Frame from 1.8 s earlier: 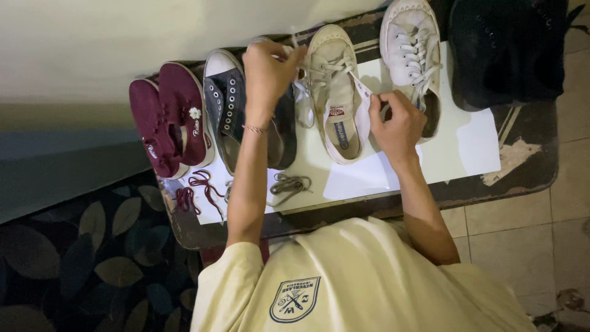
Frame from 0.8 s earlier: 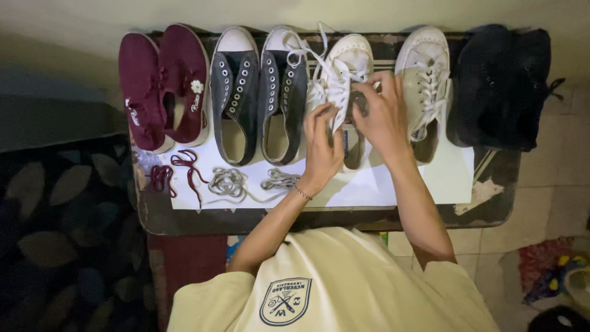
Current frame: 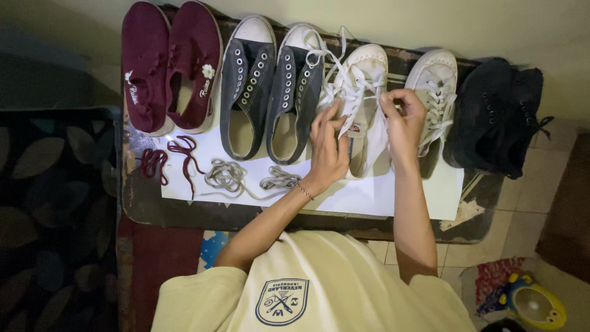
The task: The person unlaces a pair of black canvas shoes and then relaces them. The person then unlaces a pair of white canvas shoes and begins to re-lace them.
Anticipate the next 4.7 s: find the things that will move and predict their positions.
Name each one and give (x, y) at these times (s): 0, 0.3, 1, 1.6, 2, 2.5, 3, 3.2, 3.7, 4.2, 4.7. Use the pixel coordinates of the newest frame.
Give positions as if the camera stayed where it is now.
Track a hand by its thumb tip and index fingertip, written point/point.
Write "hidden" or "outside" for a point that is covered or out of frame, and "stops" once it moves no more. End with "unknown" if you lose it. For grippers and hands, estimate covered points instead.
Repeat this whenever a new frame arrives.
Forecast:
right hand: (382, 98)/(384, 101) (407, 92)/(407, 96) (373, 108)/(383, 91) (370, 102)/(376, 99) (408, 93)/(406, 95) (400, 91)/(401, 86) (367, 108)/(371, 97) (374, 105)/(380, 100) (415, 93)/(409, 95) (381, 97)/(389, 86) (373, 104)/(378, 99)

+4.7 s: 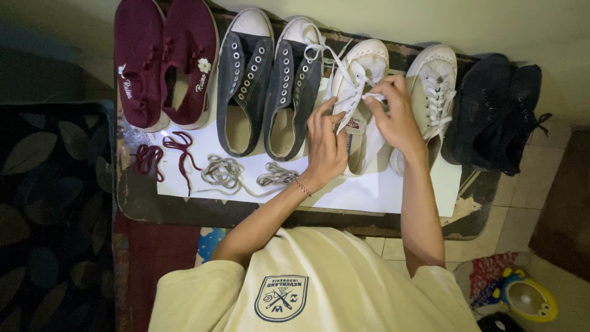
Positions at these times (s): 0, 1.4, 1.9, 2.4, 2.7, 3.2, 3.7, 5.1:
white shoelace: (350, 77) (353, 78) (365, 77) (353, 75) (353, 75) (353, 75) (357, 73) (359, 71)
left hand: (342, 131)/(342, 116) (339, 129)/(341, 115) (338, 128)/(338, 117) (347, 124)/(340, 98) (355, 106)/(349, 104) (335, 104)/(325, 106) (360, 106)/(371, 88) (381, 104)/(382, 91)
right hand: (370, 99)/(374, 94) (369, 107)/(375, 98) (426, 77)/(442, 75) (382, 108)/(397, 100) (379, 116)/(389, 118) (391, 116)/(398, 126) (384, 118)/(391, 127) (384, 118)/(390, 126)

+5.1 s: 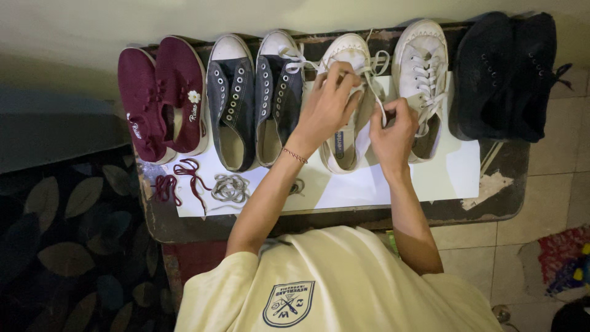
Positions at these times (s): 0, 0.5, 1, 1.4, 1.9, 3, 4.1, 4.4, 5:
left hand: (361, 95)/(356, 83) (358, 96)/(357, 89) (353, 115)/(361, 100) (363, 104)/(361, 95) (355, 103)/(352, 94) (367, 96)/(364, 88) (357, 104)/(355, 88) (361, 106)/(368, 87) (349, 94)/(361, 78)

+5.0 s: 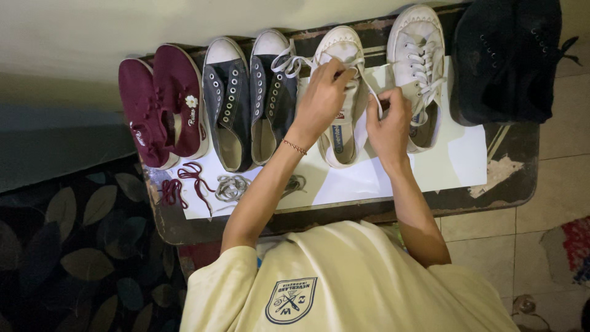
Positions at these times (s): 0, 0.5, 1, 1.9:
white shoelace: (321, 66) (323, 67) (322, 66) (297, 65)
left hand: (342, 88)/(352, 70) (340, 101)/(346, 93) (346, 113)/(349, 92) (260, 43)/(224, 39)

